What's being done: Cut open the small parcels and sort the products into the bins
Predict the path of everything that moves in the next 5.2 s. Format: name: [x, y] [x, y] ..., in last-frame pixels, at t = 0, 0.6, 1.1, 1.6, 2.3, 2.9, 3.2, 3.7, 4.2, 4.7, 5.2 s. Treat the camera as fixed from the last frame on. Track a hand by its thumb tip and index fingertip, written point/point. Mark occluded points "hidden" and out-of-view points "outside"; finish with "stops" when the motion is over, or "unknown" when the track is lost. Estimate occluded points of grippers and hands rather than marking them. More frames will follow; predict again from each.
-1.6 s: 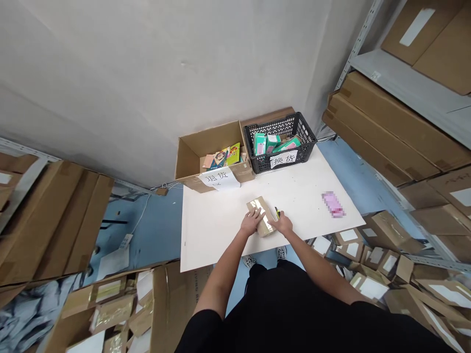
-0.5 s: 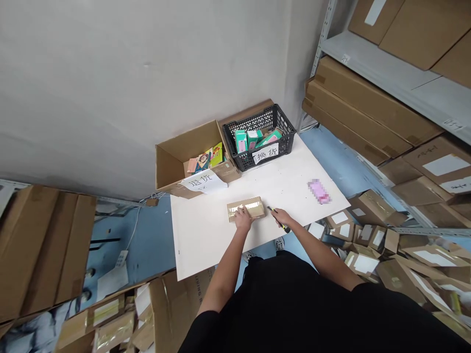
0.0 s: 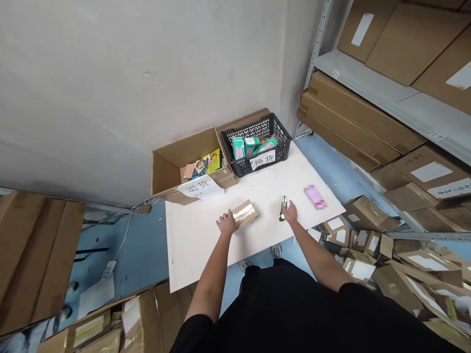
small taped cardboard parcel: [244, 214] [233, 226] [232, 227] [233, 228] [232, 232] [231, 228] [221, 230] stops
left hand: [240, 220]/[229, 211] [231, 232]/[223, 231] [221, 230]/[225, 233] [222, 232]/[215, 220] [229, 248]/[231, 245] [227, 248]/[230, 249] [220, 249]/[223, 250] stops
right hand: [283, 206]/[288, 202] [236, 224]/[243, 214] unknown

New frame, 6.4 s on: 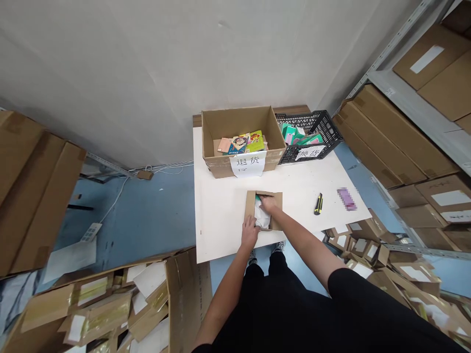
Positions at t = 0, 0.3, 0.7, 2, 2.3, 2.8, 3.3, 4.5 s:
small taped cardboard parcel: [263, 211] [263, 211] [261, 211] [249, 210] [237, 210] [245, 211] stops
green and white product box: [258, 201] [259, 200] [262, 202] [270, 193] [280, 199] [277, 203] [285, 199] [284, 197]
left hand: [258, 228]/[259, 229] [259, 228]/[259, 229] [258, 228]/[260, 229] [247, 226]/[248, 225] [234, 228]/[236, 229] [263, 210]/[267, 200] [282, 200]/[281, 193] [282, 201]/[281, 194]
right hand: [261, 205]/[259, 196] [262, 203]/[260, 196] [266, 205]/[264, 194] [276, 198]/[275, 177] [283, 198]/[285, 184] [281, 204]/[283, 196] [285, 198]/[284, 192] [285, 201]/[281, 192]

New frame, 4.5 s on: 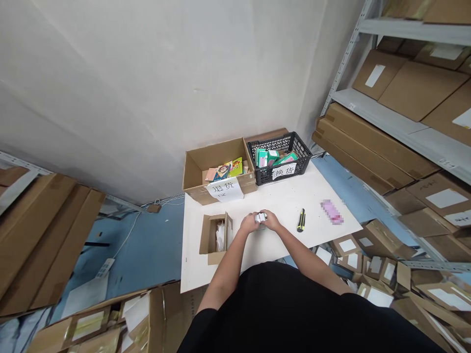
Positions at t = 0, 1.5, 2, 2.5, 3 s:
light green tumbler: hidden [261, 201] [259, 200] [260, 191] [262, 185]
right hand: [263, 222]/[258, 213] [261, 194]/[267, 190] [257, 191]/[264, 185] [258, 205]/[269, 177] [259, 204]/[272, 175]

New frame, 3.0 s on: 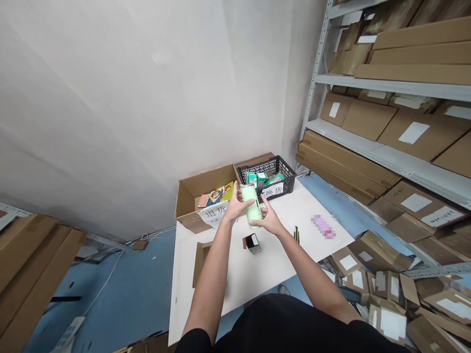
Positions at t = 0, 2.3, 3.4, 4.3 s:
small taped cardboard parcel: [202, 264] [202, 264] [202, 264] [213, 266]
green and white product box: [252, 243] [250, 242] [263, 167] [253, 175]
light green tumbler: [252, 205] [251, 238] hidden hidden
left hand: [253, 198]/[235, 180] [246, 238]/[245, 236] [261, 174]/[257, 166] [213, 262]/[214, 250]
right hand: [250, 223]/[261, 195] [254, 235]/[253, 240] [263, 173]/[264, 164] [223, 237]/[218, 226]

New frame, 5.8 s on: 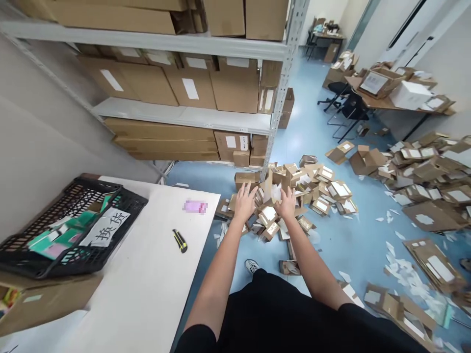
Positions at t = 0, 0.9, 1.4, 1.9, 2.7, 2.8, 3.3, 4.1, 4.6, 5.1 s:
black and yellow utility knife: [180, 240] [180, 240] [180, 240] [180, 240] [180, 240] [180, 240] [180, 240] [180, 240] [183, 248] [163, 262]
small cardboard parcel with white label: hidden hidden outside outside outside outside hidden [131, 330] [139, 324] [141, 321]
left hand: [251, 201]/[256, 189] outside unknown
right hand: [276, 202]/[278, 190] outside unknown

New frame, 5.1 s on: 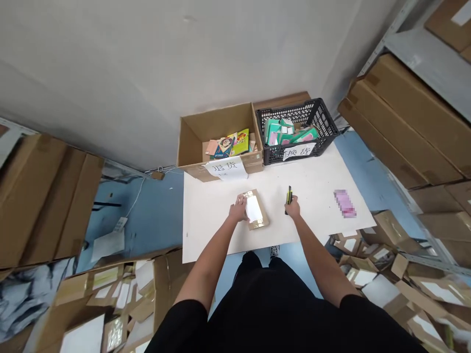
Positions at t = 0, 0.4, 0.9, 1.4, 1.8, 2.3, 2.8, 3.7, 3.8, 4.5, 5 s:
black and yellow utility knife: [288, 199] [255, 200] [261, 207] [271, 228] [280, 202] [285, 207] [284, 209] [274, 191] [270, 187] [283, 194] [286, 212]
left hand: [248, 220]/[248, 196] [250, 221]/[249, 196] [251, 221]/[250, 196] [251, 220]/[252, 196] [263, 218]/[249, 205] [265, 219]/[264, 206] [264, 216]/[265, 207] [252, 219]/[248, 211] [254, 223]/[252, 214] [267, 222]/[264, 210] [265, 219]/[264, 210]
right hand: [279, 202]/[282, 195] [253, 205]/[251, 194] [255, 218]/[253, 203] [269, 239]/[264, 223] [269, 209]/[282, 198] [284, 207]/[283, 202] [277, 207]/[280, 209] [264, 198]/[273, 194] [263, 194]/[271, 189] [278, 195]/[281, 194] [280, 208]/[283, 212]

